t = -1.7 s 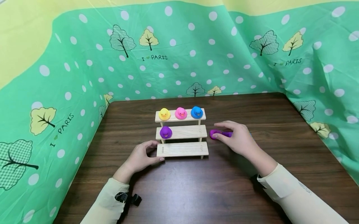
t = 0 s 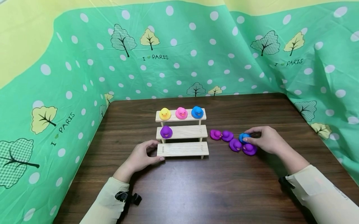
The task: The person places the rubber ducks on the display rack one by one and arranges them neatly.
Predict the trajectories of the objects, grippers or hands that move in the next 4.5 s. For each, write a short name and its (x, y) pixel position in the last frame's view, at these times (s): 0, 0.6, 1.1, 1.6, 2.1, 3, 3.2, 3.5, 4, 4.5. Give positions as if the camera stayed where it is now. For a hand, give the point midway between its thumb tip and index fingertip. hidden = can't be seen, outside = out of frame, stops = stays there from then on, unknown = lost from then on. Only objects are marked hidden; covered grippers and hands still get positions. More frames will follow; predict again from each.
blue rubber duck: (244, 138) (245, 135) (243, 132) (235, 131) (225, 129) (201, 131) (198, 131) (194, 131) (188, 131) (183, 131)
right hand: (250, 137) (252, 134) (249, 131) (242, 130) (231, 128) (207, 131) (203, 131) (200, 130) (193, 130) (188, 130)

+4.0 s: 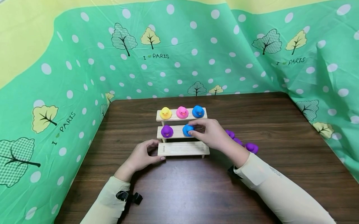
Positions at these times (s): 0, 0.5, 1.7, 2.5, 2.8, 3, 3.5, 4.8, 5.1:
right hand: (194, 129) (188, 129) (201, 130) (244, 133) (253, 141) (255, 144) (256, 146) (257, 145) (256, 140)

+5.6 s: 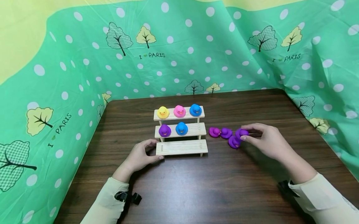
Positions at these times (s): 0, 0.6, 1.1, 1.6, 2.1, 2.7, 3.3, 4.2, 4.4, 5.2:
purple rubber duck: (242, 134) (231, 131) (221, 128) (213, 127) (205, 128) (198, 128) stops
right hand: (248, 133) (237, 130) (226, 127) (218, 127) (211, 127) (203, 128) (202, 129) (208, 128) (213, 126) (238, 137)

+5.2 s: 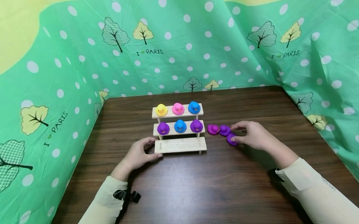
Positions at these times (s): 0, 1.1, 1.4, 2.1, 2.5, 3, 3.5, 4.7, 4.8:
purple rubber duck: (232, 139) (233, 139) (233, 139) (230, 138) (225, 139) (217, 137) (204, 141) (174, 145) (172, 145)
right hand: (237, 134) (239, 141) (239, 140) (237, 138) (231, 140) (224, 139) (210, 142) (178, 146) (176, 147)

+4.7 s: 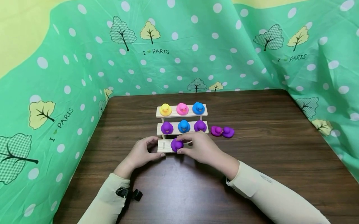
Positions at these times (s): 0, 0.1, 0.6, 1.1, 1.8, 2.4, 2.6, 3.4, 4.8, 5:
purple rubber duck: (177, 145) (175, 145) (169, 146) stops
right hand: (182, 146) (180, 147) (173, 147) (170, 146) (171, 146) (179, 150) (185, 151) (219, 142) (234, 131) (234, 131)

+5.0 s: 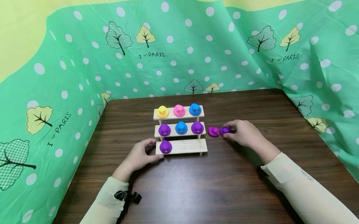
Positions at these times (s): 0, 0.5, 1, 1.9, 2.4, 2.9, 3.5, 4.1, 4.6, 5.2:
purple rubber duck: (225, 131) (225, 131) (226, 132) (225, 129) (222, 131) (217, 136) (205, 142) (196, 144) (190, 146) (184, 147)
right hand: (230, 131) (230, 132) (231, 132) (230, 129) (228, 132) (222, 136) (210, 144) (202, 146) (195, 147) (189, 148)

